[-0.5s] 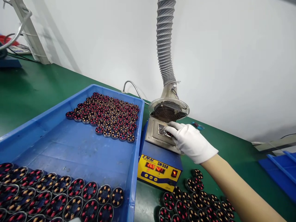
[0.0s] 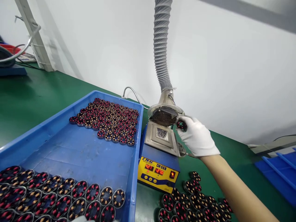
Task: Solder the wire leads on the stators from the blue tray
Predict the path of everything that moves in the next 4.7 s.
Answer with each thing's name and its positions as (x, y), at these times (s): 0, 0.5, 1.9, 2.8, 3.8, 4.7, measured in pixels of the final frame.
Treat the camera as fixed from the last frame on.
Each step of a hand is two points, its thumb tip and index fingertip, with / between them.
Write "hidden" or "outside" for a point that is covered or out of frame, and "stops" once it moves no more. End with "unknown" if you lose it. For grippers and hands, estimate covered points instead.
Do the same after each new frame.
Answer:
round stator with red and copper windings: (182, 125) (180, 169) hidden (92, 135) (81, 140) (81, 140)
right hand: (178, 126)/(176, 118) (184, 160)/(174, 152) unknown

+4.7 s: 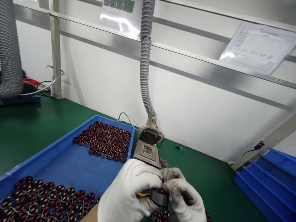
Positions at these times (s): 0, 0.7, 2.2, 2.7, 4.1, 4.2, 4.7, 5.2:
round stator with red and copper windings: (160, 195) (152, 185) (145, 184) (142, 185) (143, 181) (141, 185) (146, 184) (147, 185)
left hand: (169, 197)/(165, 187) (151, 178)/(154, 181) (152, 192)/(153, 181) (142, 182)/(145, 181) (148, 191)/(154, 176) (143, 180)/(148, 178) (135, 183)/(143, 180) (129, 185)/(144, 183)
right hand: (170, 188)/(163, 190) (184, 180)/(188, 184) (154, 180)/(147, 169) (147, 180)/(145, 167) (154, 179)/(148, 174) (151, 180)/(147, 173) (155, 183)/(149, 174) (157, 186)/(150, 171)

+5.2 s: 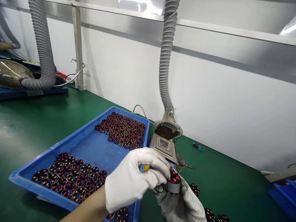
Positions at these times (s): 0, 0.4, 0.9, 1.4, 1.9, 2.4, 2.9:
round stator with red and copper windings: (173, 182) (173, 182) (172, 188) (171, 181) (165, 179) (162, 180) (167, 181)
left hand: (154, 179)/(173, 180) (159, 174)/(174, 178) (177, 171)/(181, 166) (167, 171)/(170, 164) (165, 160)/(166, 152) (169, 165)/(168, 163) (167, 166)/(166, 166)
right hand: (185, 185)/(174, 167) (185, 183)/(173, 165) (160, 180)/(166, 179) (164, 181)/(177, 187) (156, 182)/(167, 181) (156, 181)/(162, 182) (159, 181)/(171, 183)

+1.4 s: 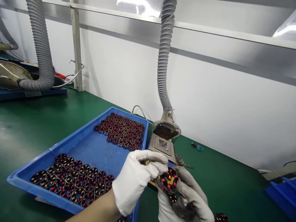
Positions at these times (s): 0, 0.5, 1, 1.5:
round stator with red and copper windings: (169, 179) (163, 178) (160, 179) (164, 180)
left hand: (164, 169)/(168, 162) (162, 159)/(163, 150) (167, 163)/(166, 162) (165, 164)/(164, 165)
right hand: (162, 180)/(174, 185) (154, 181)/(165, 179) (154, 179)/(160, 180) (157, 179)/(168, 181)

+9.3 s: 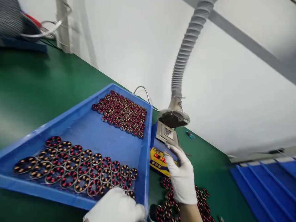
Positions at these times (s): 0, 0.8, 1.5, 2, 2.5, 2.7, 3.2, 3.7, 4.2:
round stator with red and copper windings: hidden (222, 195) (265, 218) (248, 214) (242, 206) (239, 202) (228, 198) (233, 198) (234, 203)
right hand: (161, 153)/(160, 146) (240, 211)/(218, 173) outside/(257, 199) (291, 214)/(252, 194) (270, 213)/(275, 201) (242, 202)/(212, 171) (240, 203)/(214, 172) (258, 209)/(233, 190) (265, 218)/(225, 181)

